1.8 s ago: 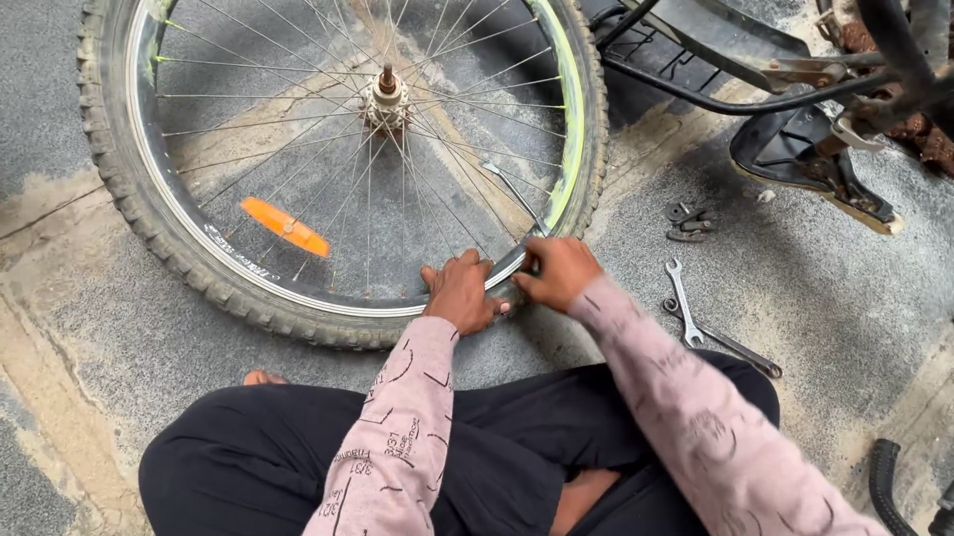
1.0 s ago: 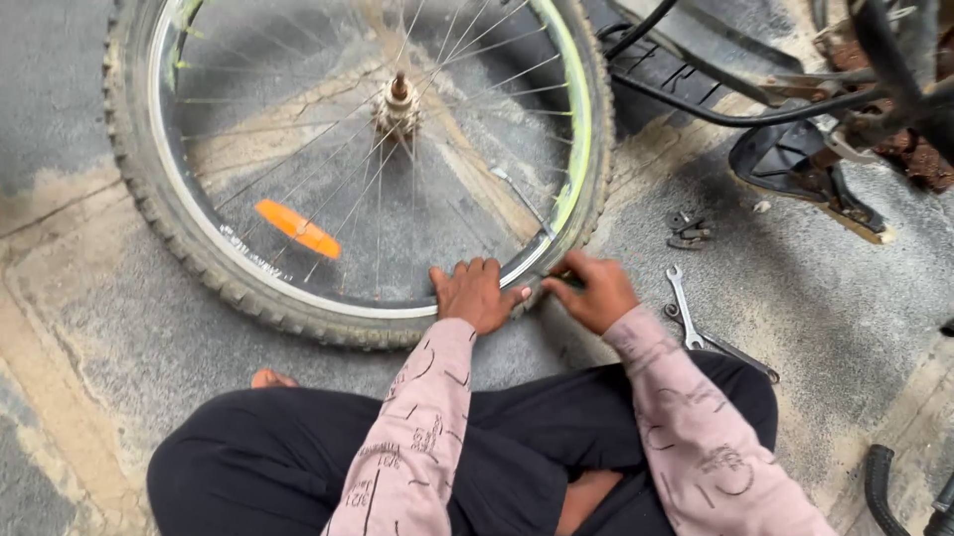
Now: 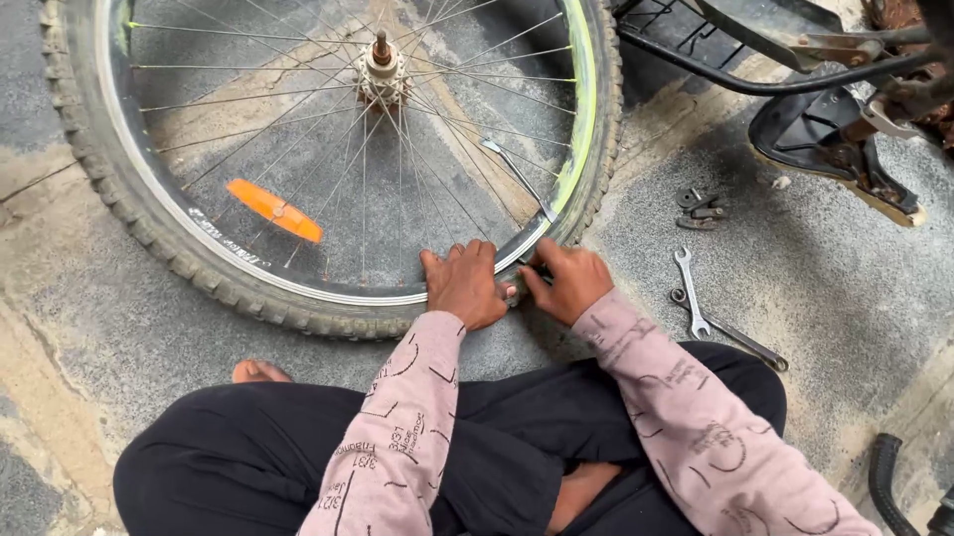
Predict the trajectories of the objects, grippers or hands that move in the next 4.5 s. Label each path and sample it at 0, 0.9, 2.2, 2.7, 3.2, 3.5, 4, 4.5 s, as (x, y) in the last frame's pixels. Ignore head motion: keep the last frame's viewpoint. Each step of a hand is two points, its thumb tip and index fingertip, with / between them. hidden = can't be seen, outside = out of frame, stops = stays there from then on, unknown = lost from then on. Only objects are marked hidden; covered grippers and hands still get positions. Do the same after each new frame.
bicycle wheel with green rim and orange reflectors: (358, 74) (360, 79) (403, 87) (410, 76) (393, 91) (391, 102) stops
bent metal tire lever: (520, 177) (460, 187) (489, 193) (508, 192) (666, 273) (664, 290) (583, 298) (609, 327)
green-handled screwdriver: (538, 271) (524, 235) (562, 332) stops
left hand: (511, 294)/(489, 261) (517, 289)/(493, 258) (520, 252)/(499, 247) (521, 240)/(510, 235) (515, 258)/(499, 240) (518, 262)/(504, 252) (549, 267)/(555, 258) (569, 307)/(581, 283)
right hand: (524, 266)/(541, 261) (497, 221)/(511, 205) (557, 228)/(573, 192) (549, 226)/(573, 200) (669, 267)/(670, 271) (675, 276)/(669, 283) (572, 280)/(581, 264) (574, 303)/(588, 300)

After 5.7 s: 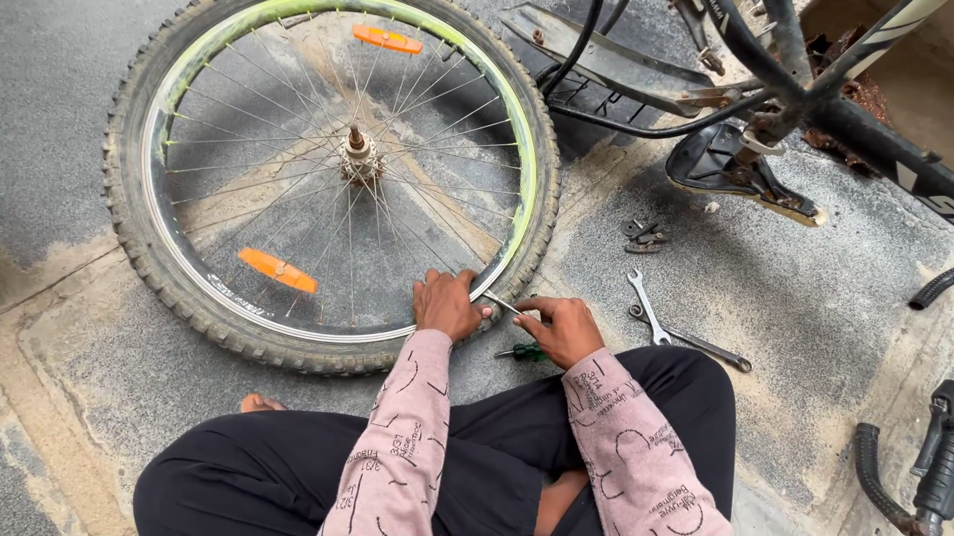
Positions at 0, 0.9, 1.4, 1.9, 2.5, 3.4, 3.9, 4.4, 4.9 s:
bicycle wheel with green rim and orange reflectors: (346, 164) (331, 152) (332, 160) (325, 164) (328, 156) (331, 148) (331, 150) (336, 151) (328, 156)
bent metal tire lever: (510, 308) (479, 244) (494, 311) (505, 300) (494, 259) (443, 226) (441, 226) (447, 226) (454, 241)
left hand: (492, 314)/(472, 277) (480, 314)/(466, 274) (482, 316)/(466, 279) (482, 314)/(466, 276) (479, 312)/(465, 270) (475, 306)/(467, 283) (471, 310)/(463, 296) (478, 310)/(467, 289) (490, 312)/(466, 279)
right hand: (515, 319)/(518, 308) (474, 229)/(483, 242) (503, 290)/(496, 300) (525, 271)/(516, 284) (495, 247)/(502, 253) (447, 236)/(456, 233) (425, 228)/(461, 227) (446, 225)/(471, 235) (542, 360)/(547, 325)

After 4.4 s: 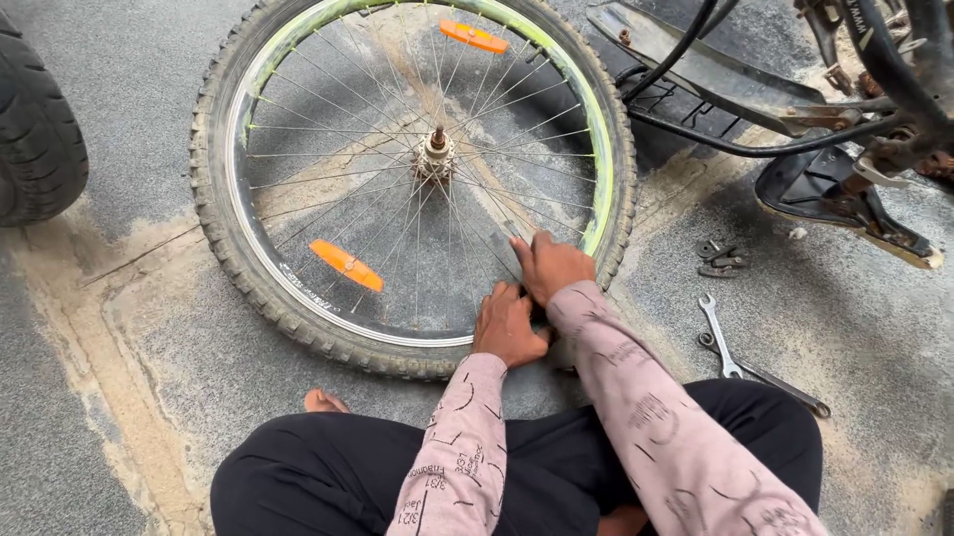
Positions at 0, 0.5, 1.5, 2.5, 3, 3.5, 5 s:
green-handled screwdriver: hidden (594, 380) (552, 377) (511, 365) (502, 357) (501, 331) (519, 344)
left hand: (546, 335)/(535, 309) (560, 338)/(535, 300) (521, 370)/(496, 320) (495, 353)/(500, 317) (493, 350)/(501, 314) (493, 342)/(499, 320) (497, 344)/(502, 313)
right hand: (519, 241)/(542, 252) (605, 390)/(613, 352) (557, 357)/(548, 332) (524, 381)/(518, 354) (517, 391)/(510, 355) (510, 338)/(513, 316) (538, 367)/(530, 321)

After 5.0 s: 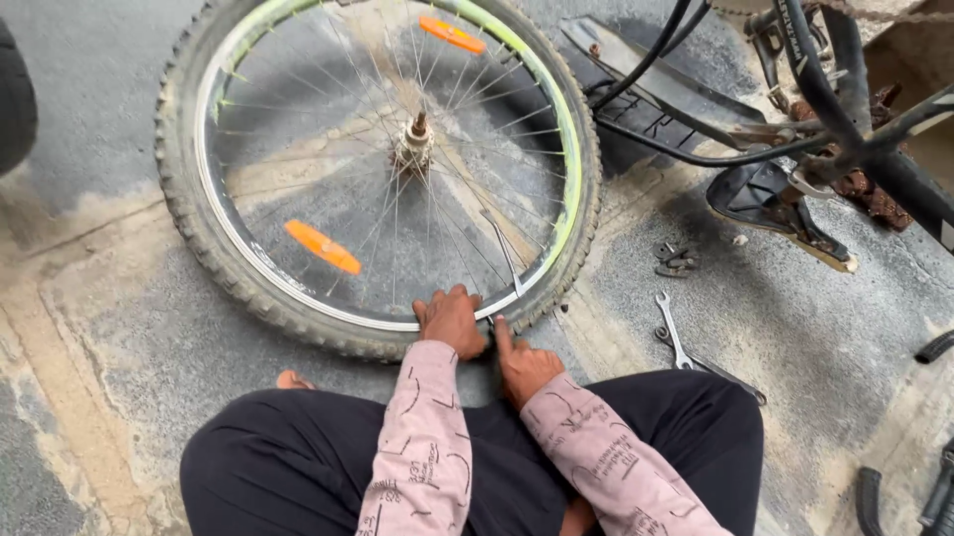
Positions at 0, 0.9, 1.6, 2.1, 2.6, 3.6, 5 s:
bicycle wheel with green rim and orange reflectors: (396, 155) (396, 151) (400, 155) (399, 155) (400, 154) (405, 135) (422, 151)
bent metal tire lever: (505, 252) (505, 252) (456, 225) (465, 236) (465, 236) (549, 299) (577, 332)
green-handled screwdriver: (495, 333) (493, 306) (482, 311) (523, 335) (535, 354) stops
left hand: (474, 334)/(479, 304) (469, 338)/(478, 303) (485, 308)/(479, 310) (499, 329)/(478, 307) (490, 355)/(474, 309) (510, 324)/(479, 267) (540, 329)/(540, 323)
right hand: (511, 357)/(505, 313) (507, 316)/(495, 299) (451, 249)/(455, 250) (524, 334)/(540, 327) (561, 323)/(564, 318) (542, 311)/(565, 310) (550, 324)/(548, 322)

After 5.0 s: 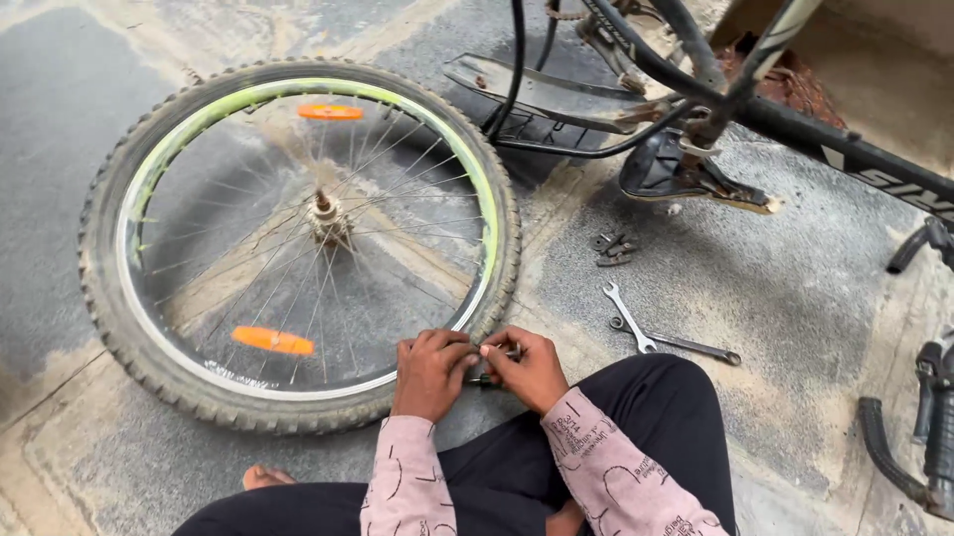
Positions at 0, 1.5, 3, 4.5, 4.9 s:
bicycle wheel with green rim and orange reflectors: (313, 232) (335, 218) (322, 231) (317, 227) (315, 228)
bent metal tire lever: (499, 351) (517, 315) (656, 277) (626, 269) (529, 309)
left hand: (471, 358)/(471, 351) (452, 339)/(442, 308) (471, 371)/(447, 314) (470, 372)/(449, 314) (477, 361)/(447, 313)
right hand: (484, 349)/(484, 347) (527, 335)/(527, 322) (664, 272)/(659, 273) (634, 267)/(637, 268) (553, 298)/(542, 310)

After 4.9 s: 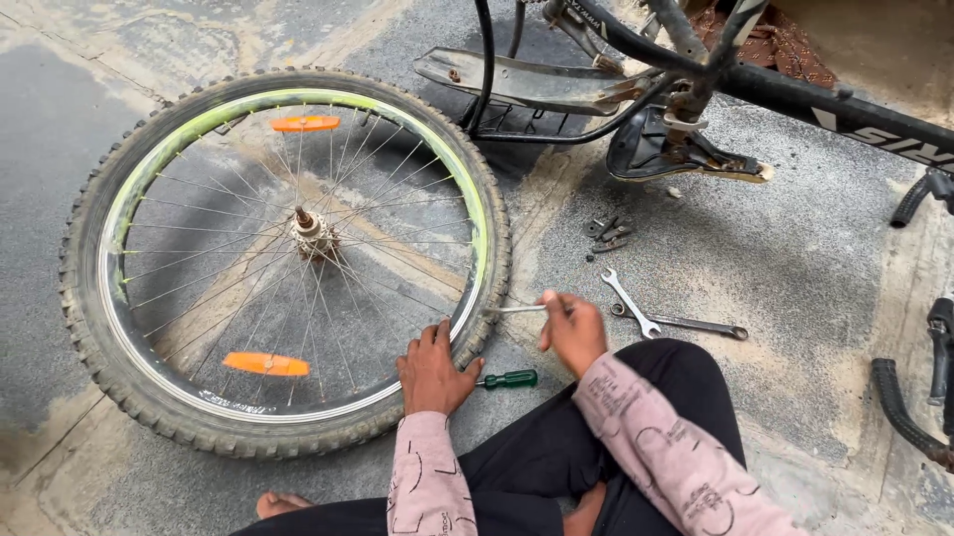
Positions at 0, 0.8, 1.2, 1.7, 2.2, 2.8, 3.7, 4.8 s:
bicycle wheel with green rim and orange reflectors: (298, 247) (297, 245) (295, 245) (295, 241) (296, 244) (298, 241) (317, 247) (295, 252)
bent metal tire lever: (525, 308) (494, 335) (483, 341) (490, 332) (484, 342) (464, 341) (424, 334) (482, 303)
left hand: (478, 364)/(443, 318) (474, 353)/(441, 320) (472, 352)/(440, 319) (471, 351)/(440, 320) (472, 352)/(440, 321) (470, 354)/(438, 318) (461, 351)/(418, 316) (476, 365)/(442, 332)
right hand: (549, 293)/(539, 306) (515, 328)/(520, 353) (502, 335)/(501, 366) (511, 327)/(504, 353) (504, 329)/(502, 359) (473, 325)/(483, 344) (395, 318)/(415, 331) (458, 280)/(468, 310)

